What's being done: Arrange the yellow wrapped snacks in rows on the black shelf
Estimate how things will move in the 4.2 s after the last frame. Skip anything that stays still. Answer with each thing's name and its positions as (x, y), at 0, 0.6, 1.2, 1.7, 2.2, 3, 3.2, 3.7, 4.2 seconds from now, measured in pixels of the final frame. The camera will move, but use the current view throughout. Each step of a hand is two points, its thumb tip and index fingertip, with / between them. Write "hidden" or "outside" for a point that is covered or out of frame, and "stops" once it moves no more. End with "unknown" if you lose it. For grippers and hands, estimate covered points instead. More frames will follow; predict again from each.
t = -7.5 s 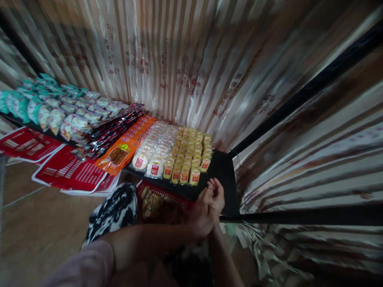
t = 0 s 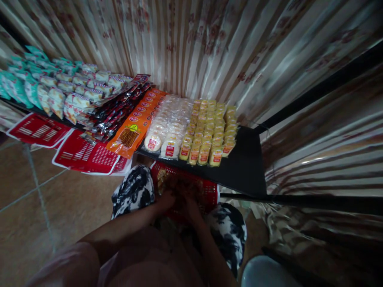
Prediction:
yellow wrapped snack with red label: hidden hidden hidden (186, 200) (208, 201) (218, 208) (221, 211) (223, 206) (234, 193)
right hand: (181, 201)/(177, 192) (172, 199)/(167, 195) unknown

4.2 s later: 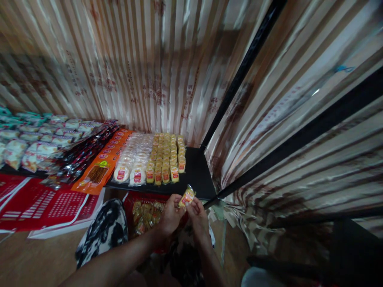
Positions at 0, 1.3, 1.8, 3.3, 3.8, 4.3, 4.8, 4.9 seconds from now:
yellow wrapped snack with red label: (187, 197) (181, 169) (181, 168) hidden hidden hidden (181, 168) (181, 168)
left hand: (184, 207)/(183, 200) (181, 189)/(183, 181) (180, 187)/(184, 177) (184, 187)/(184, 176) stops
right hand: (187, 203)/(190, 195) (182, 171)/(185, 165) (184, 171)/(184, 167) (183, 156)/(181, 153) (182, 156)/(181, 152) (183, 156)/(181, 152) (187, 155)/(184, 152) (190, 154)/(187, 151)

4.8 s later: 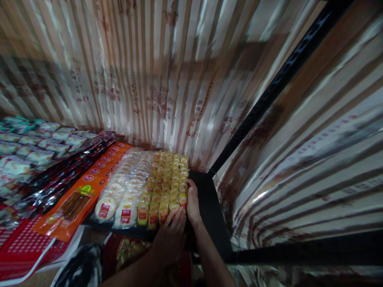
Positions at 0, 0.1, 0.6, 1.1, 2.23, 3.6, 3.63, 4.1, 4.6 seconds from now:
left hand: (186, 236)/(187, 217) (186, 236)/(187, 217) (186, 236)/(187, 218) (188, 235)/(187, 218) (187, 235)/(187, 217) outside/(173, 286) unknown
right hand: (192, 188)/(188, 180) (196, 186)/(192, 179) (193, 177)/(185, 175) (196, 173)/(191, 168) (197, 170)/(191, 166) (179, 258)/(175, 243) (174, 263)/(170, 250) (144, 281)/(141, 270) unknown

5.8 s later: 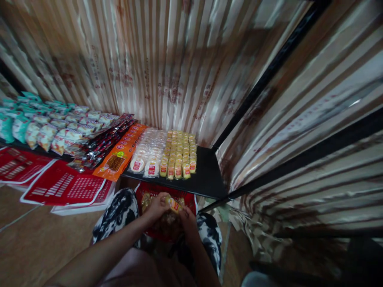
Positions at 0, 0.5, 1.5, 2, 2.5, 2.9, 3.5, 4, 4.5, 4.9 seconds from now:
yellow wrapped snack with red label: (174, 205) (186, 200) (198, 170) (196, 170) (194, 171) stops
left hand: (169, 205)/(169, 197) (183, 199)/(187, 194) (185, 186)/(188, 180) (183, 185)/(187, 180) (182, 186)/(186, 180) (183, 186)/(186, 180) (185, 185)/(186, 181) (178, 224)/(180, 216) (162, 216)/(167, 216) (170, 218)/(172, 218)
right hand: (180, 208)/(177, 206) (184, 205)/(188, 193) (195, 170)/(203, 165) (194, 169)/(202, 164) (196, 173)/(197, 168) (194, 172)/(196, 167) (194, 172)/(196, 169) (191, 190)/(189, 189) (174, 213)/(172, 209) (172, 212)/(169, 211)

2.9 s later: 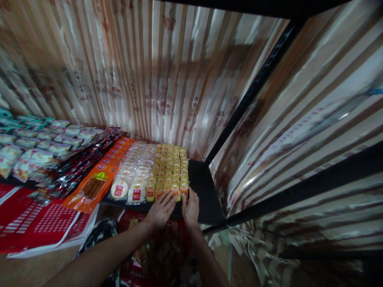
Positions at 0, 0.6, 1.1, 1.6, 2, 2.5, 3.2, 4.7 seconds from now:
yellow wrapped snack with red label: hidden hidden hidden hidden hidden (155, 247) (158, 248) (171, 236)
left hand: (172, 212)/(177, 203) (174, 211)/(177, 206) (167, 266)/(171, 253) (150, 251)/(156, 250) (160, 253)/(162, 253) (154, 252)/(156, 241) (149, 250)/(153, 239) (168, 236)/(171, 230)
right hand: (185, 194)/(187, 187) (185, 194)/(188, 189) (182, 220)/(180, 216) (164, 245)/(163, 239) (161, 244)/(158, 241) (163, 249)/(160, 238) (165, 252)/(163, 236) (174, 243)/(175, 232)

